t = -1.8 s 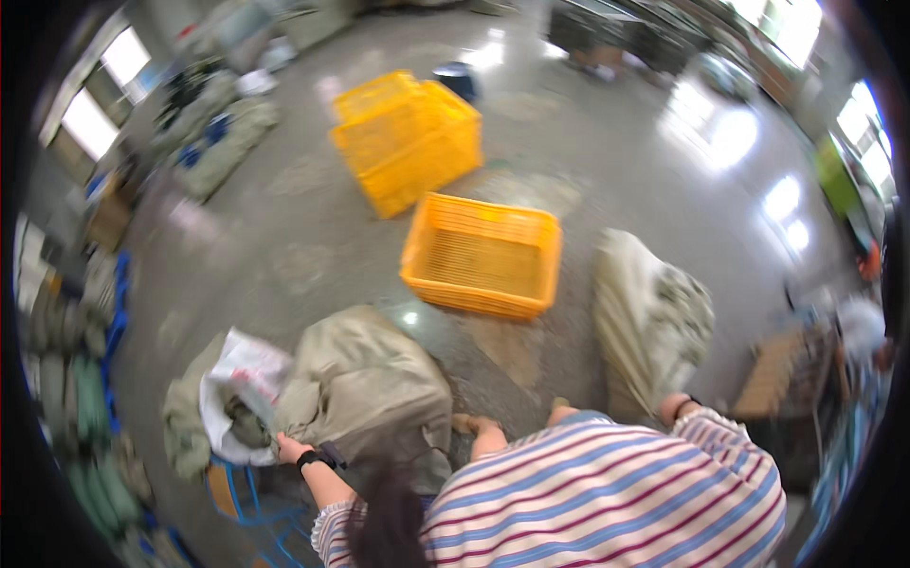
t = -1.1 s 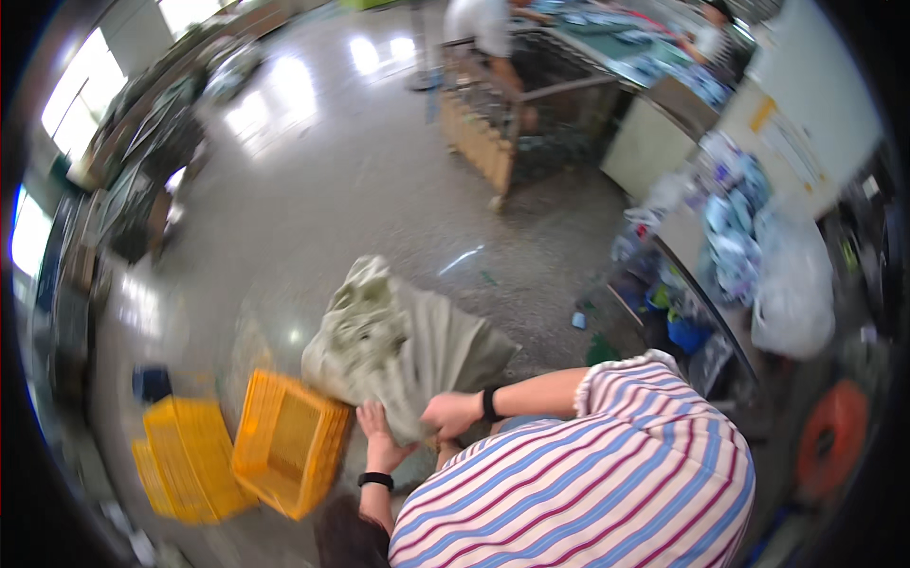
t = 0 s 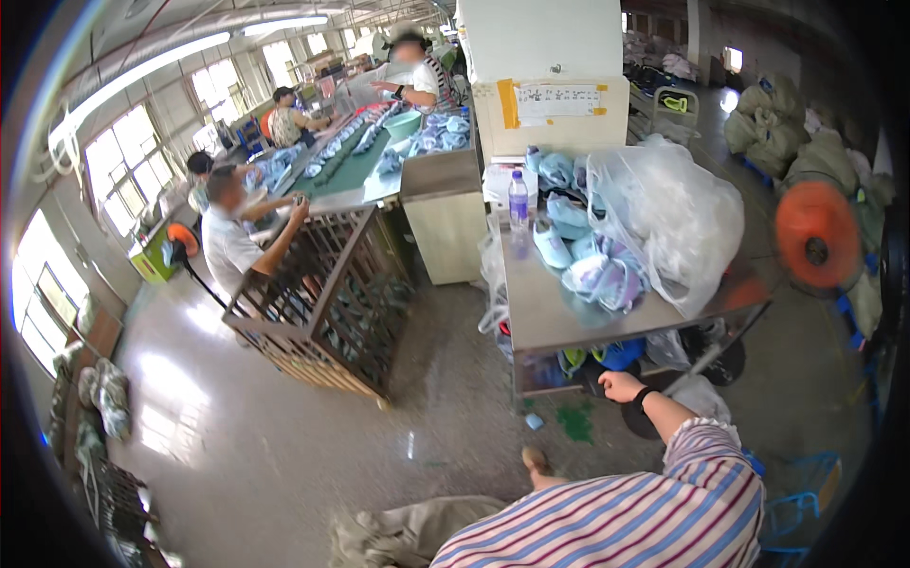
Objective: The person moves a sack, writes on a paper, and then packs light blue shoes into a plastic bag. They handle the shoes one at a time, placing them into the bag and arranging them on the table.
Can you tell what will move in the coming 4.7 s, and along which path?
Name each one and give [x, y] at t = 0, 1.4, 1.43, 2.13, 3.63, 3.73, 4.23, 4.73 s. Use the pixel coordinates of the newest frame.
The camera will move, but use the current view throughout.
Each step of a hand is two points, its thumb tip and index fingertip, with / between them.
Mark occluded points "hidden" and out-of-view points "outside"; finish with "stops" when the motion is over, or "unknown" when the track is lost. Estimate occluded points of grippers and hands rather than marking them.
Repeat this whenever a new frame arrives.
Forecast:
water bottle with purple label: [519, 203] [519, 203] [519, 203] [571, 157] [590, 190] stops
red pen: hidden hidden hidden hidden [501, 184] [500, 181] [516, 172] [505, 188]
left hand: [371, 553]/[373, 554] [450, 251]/[450, 252] [454, 247]/[455, 247] [499, 189]/[505, 177] [486, 188]/[487, 188] [481, 186]/[485, 184] [384, 138]/[392, 134] [486, 193]/[484, 201]
right hand: [606, 391]/[601, 384] [508, 245]/[535, 233] [511, 241]/[540, 228] [563, 167]/[584, 160] [497, 179]/[494, 188] [498, 176]/[495, 185] [517, 166]/[513, 176] [488, 183]/[493, 188]

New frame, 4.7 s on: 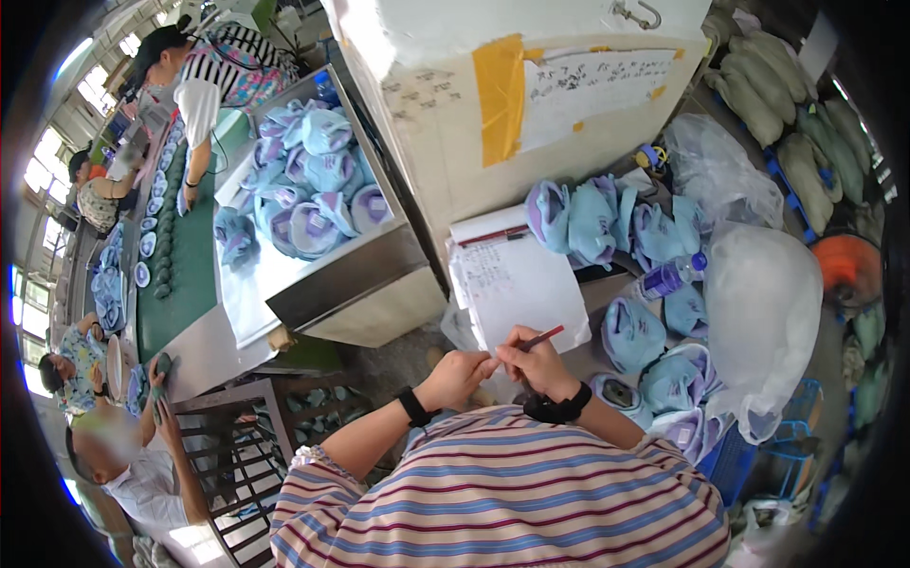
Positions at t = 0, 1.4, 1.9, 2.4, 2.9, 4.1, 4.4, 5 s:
red pen: [530, 342] [537, 295] [536, 293] [555, 275] [548, 306] [552, 325] [553, 326] [544, 344]
left hand: [495, 364]/[489, 368] [513, 346]/[503, 339] [513, 346]/[502, 338] [504, 341]/[501, 331] [494, 343]/[494, 333] [499, 361]/[498, 345] [500, 363]/[499, 349] [504, 386]/[498, 372]
right hand: [497, 351]/[508, 355] [512, 295]/[519, 294] [514, 295]/[521, 294] [525, 281]/[529, 287] [520, 313]/[517, 321] [522, 341]/[523, 340] [522, 342]/[521, 342] [520, 358]/[519, 364]

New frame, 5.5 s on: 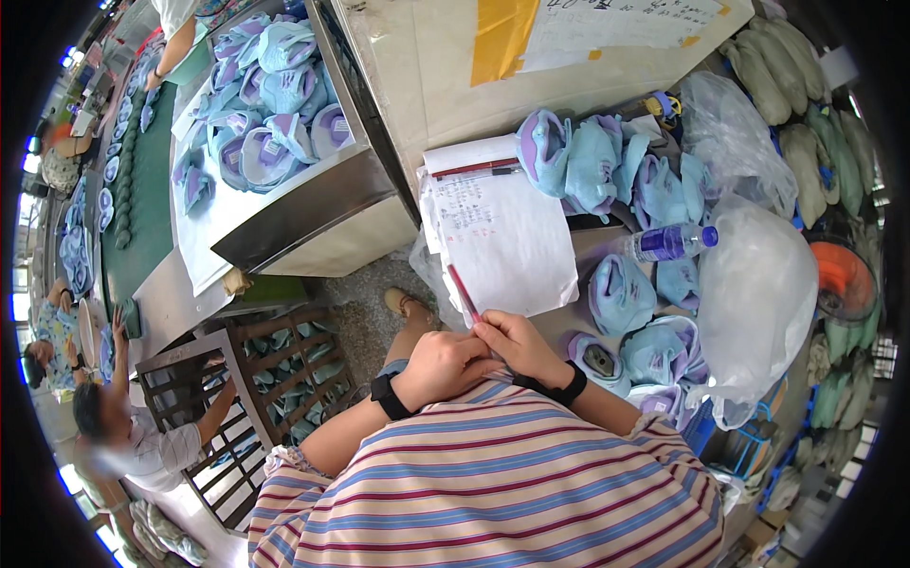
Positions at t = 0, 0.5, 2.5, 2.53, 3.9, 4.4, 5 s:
red pen: [466, 298] [505, 233] [476, 174] stops
left hand: [492, 366]/[486, 355] [488, 368]/[492, 352] [449, 384]/[450, 364] [444, 384]/[446, 364] [431, 390]/[433, 372] [412, 388]/[414, 369] [289, 377]/[288, 360]
right hand: [477, 326]/[479, 336] [526, 243]/[521, 225] [491, 201]/[485, 177] [493, 203]/[486, 179] outside unknown

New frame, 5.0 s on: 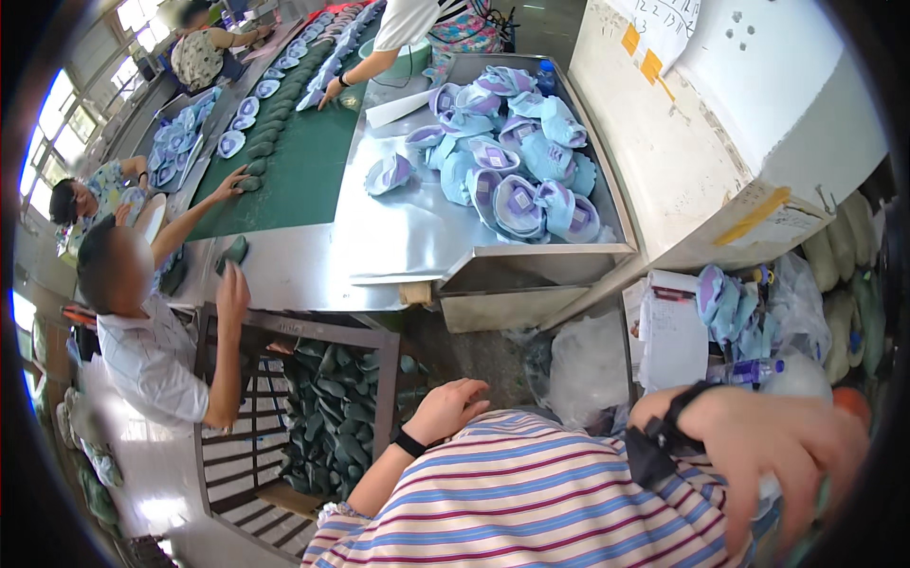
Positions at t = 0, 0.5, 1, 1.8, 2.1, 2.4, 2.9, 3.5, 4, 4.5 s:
filled white plastic bag: [801, 381] [801, 381] [801, 381] [801, 381] [801, 381] [797, 416] [828, 466] hidden outside outside
left hand: [485, 405]/[484, 389] [452, 371]/[455, 358] [503, 377]/[505, 368] [569, 409]/[574, 404] [603, 428]/[608, 422] [595, 436]/[600, 430] [608, 466]/[617, 461] outside outside outside

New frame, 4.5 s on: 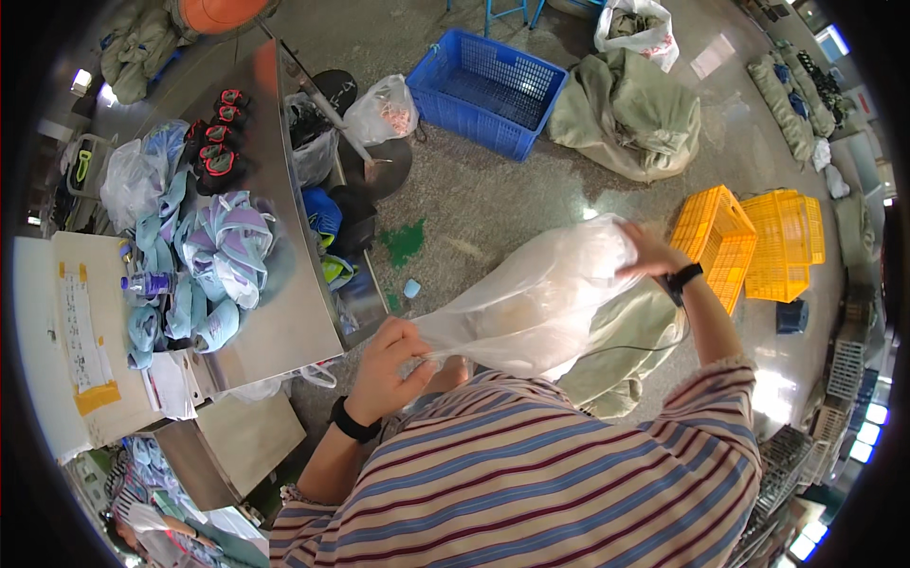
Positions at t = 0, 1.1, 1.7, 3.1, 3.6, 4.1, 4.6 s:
filled white plastic bag: [540, 301] [399, 172] [471, 133] [719, 75] [727, 69] [768, 67] [761, 65]
left hand: [434, 366]/[427, 357] [497, 144]/[502, 155] [516, 174]/[513, 170] [727, 110]/[727, 113] [713, 26]/[712, 25] [775, 91]/[773, 89] [748, 58]/[748, 62]
right hand: [618, 272]/[616, 226] [504, 153]/[498, 152] [537, 160]/[543, 172] [726, 114]/[726, 119] [772, 170]/[773, 179] [780, 99]/[774, 97] [769, 98]/[768, 100]

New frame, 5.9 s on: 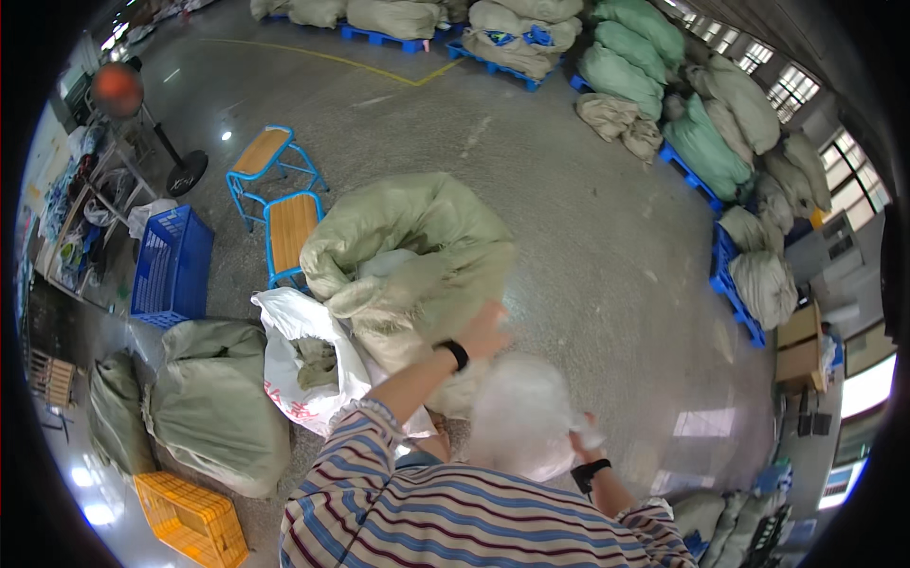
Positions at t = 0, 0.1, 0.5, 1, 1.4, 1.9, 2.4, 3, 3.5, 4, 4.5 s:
filled white plastic bag: [520, 416] [532, 399] [539, 257] [490, 300] [484, 285] [483, 305] hidden hidden hidden hidden hidden
large open green woven sack: [409, 267] [409, 267] [403, 268] [443, 246] [451, 272] [432, 323] [374, 275] stops
left hand: [507, 335]/[504, 314] [466, 314]/[454, 286] [435, 318]/[415, 303] [548, 335]/[548, 326] [595, 320]/[590, 303] [579, 413]/[570, 396] [456, 523]/[437, 511] outside outside [149, 524]/[152, 523] [129, 490]/[133, 491]
right hand: [567, 428]/[580, 410] [575, 412]/[579, 402] [585, 266]/[577, 262] [532, 283]/[524, 289] [512, 337]/[510, 336] [493, 365]/[502, 373] [438, 409]/[427, 388] [279, 505]/[277, 502] [212, 492]/[212, 486] [141, 452]/[142, 450] [89, 397]/[92, 395]

